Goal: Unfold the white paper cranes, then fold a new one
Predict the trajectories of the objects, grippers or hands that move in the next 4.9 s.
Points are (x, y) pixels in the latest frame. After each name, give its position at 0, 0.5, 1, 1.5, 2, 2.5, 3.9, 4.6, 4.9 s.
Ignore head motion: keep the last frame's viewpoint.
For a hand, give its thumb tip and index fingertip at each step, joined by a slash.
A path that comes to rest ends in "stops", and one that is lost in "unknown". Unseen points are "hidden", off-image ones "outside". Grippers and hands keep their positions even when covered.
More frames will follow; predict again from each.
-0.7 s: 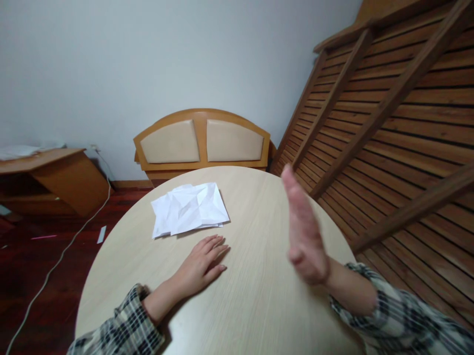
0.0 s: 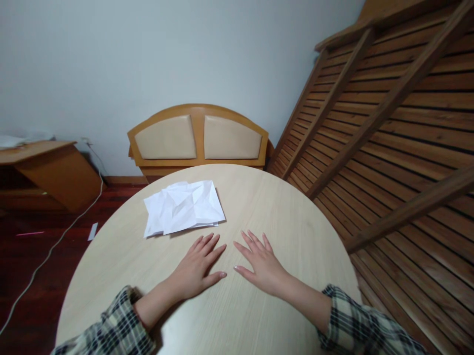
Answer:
creased white paper sheet: (193, 206) (193, 206) (193, 206) (193, 206) (186, 201) (192, 206) (225, 228) (228, 234) (226, 224)
left hand: (223, 277)/(226, 247) (223, 277)/(226, 248) (221, 268)/(227, 247) (200, 228)/(198, 215) (193, 222)/(194, 214) (192, 224)/(198, 220) (198, 237)/(197, 219) (201, 245)/(204, 237) (198, 241)/(202, 241)

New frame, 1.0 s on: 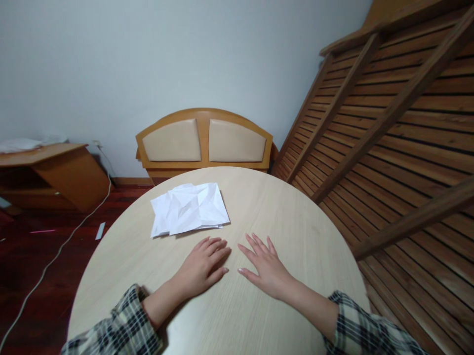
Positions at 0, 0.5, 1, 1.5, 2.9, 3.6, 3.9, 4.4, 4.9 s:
creased white paper sheet: (196, 208) (196, 208) (191, 202) (197, 207) (230, 229) (232, 235) (231, 225) (227, 223) (231, 225)
left hand: (226, 269)/(231, 249) (205, 229)/(203, 216) (198, 222)/(198, 215) (197, 225)/(203, 221) (203, 238)/(202, 220) (206, 246)/(209, 237) (203, 242)/(207, 242) (201, 234)/(202, 238) (205, 237)/(205, 241)

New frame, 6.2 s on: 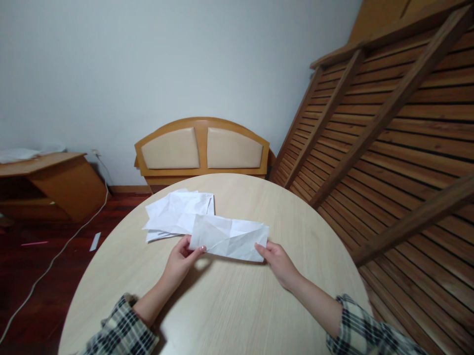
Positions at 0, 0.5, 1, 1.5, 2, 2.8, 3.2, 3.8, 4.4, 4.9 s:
creased white paper sheet: (230, 238) (230, 238) (221, 240) (219, 246) (229, 270) (230, 254) (230, 256) (233, 252) (234, 240) (233, 246)
left hand: (206, 246)/(198, 244) (206, 245)/(197, 228) unknown
right hand: (255, 244)/(249, 251) (254, 243)/(260, 224) (243, 254)/(240, 248) (240, 260)/(233, 258) (242, 256)/(239, 257) (250, 249)/(251, 231) (242, 266)/(238, 253) (244, 260)/(239, 256) (244, 257)/(242, 260) (240, 265)/(239, 273)

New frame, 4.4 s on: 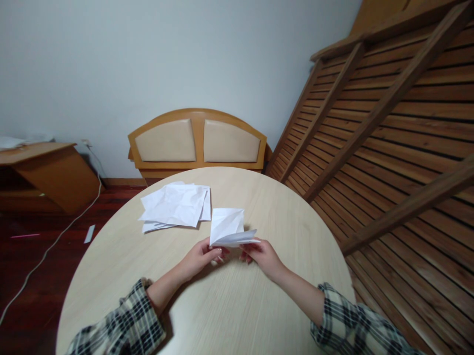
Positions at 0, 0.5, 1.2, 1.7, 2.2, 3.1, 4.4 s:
creased white paper sheet: (230, 230) (229, 235) (225, 243) (228, 253) (229, 259) (229, 261) (225, 250)
left hand: (223, 250)/(226, 248) (224, 251)/(225, 247) (221, 244)/(224, 241) (224, 250)/(228, 245) (225, 249)/(228, 247) (222, 245)/(221, 252) (209, 237)/(205, 249)
right hand: (239, 245)/(238, 249) (235, 253)/(234, 260) (235, 252)/(238, 256) (239, 244)/(238, 240) (240, 243)/(242, 252) (240, 241)/(237, 247) (236, 250)/(235, 255)

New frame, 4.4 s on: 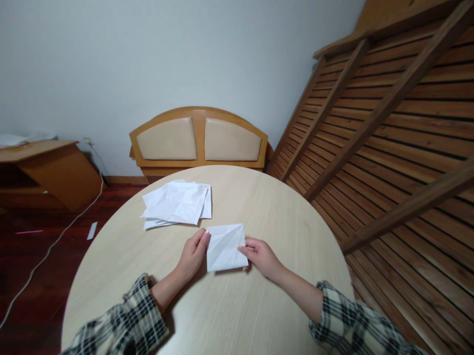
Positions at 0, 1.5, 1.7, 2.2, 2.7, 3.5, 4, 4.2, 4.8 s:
creased white paper sheet: (226, 248) (231, 231) (229, 235) (227, 238) (227, 238) (229, 230) (232, 233) stops
left hand: (210, 234)/(206, 246) (222, 242)/(219, 249) (224, 247)/(220, 253) (227, 252)/(215, 270) (228, 255)/(221, 265) (220, 237)/(215, 250) (223, 240)/(219, 253) (223, 241)/(219, 254) (222, 239)/(220, 250)
right hand: (236, 247)/(235, 253) (237, 245)/(238, 245) (235, 249)/(236, 248) (233, 254)/(234, 250) (232, 253)/(234, 250) (232, 254)/(233, 249) (243, 238)/(252, 216) (245, 238)/(246, 221) (247, 237)/(246, 229)

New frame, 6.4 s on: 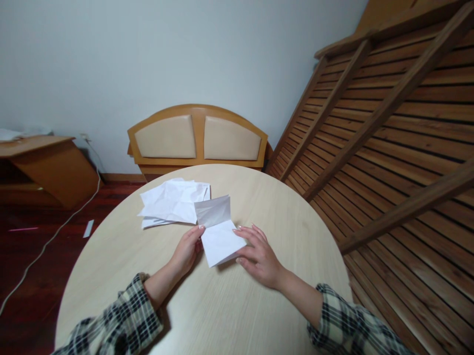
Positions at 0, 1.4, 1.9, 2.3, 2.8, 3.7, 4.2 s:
creased white paper sheet: (218, 230) (235, 217) (215, 225) (225, 224) (234, 228) (229, 231) (222, 239)
left hand: (209, 227)/(208, 231) (212, 245)/(218, 220) (211, 234)/(217, 232) (207, 235)/(207, 235) (200, 243)/(210, 221) (214, 256)/(222, 251) (214, 257)/(223, 255)
right hand: (237, 259)/(232, 255) (247, 243)/(239, 227) (243, 249)/(235, 232) (257, 229)/(251, 222) (260, 228)/(255, 222) (250, 239)/(248, 221) (250, 249)/(249, 223)

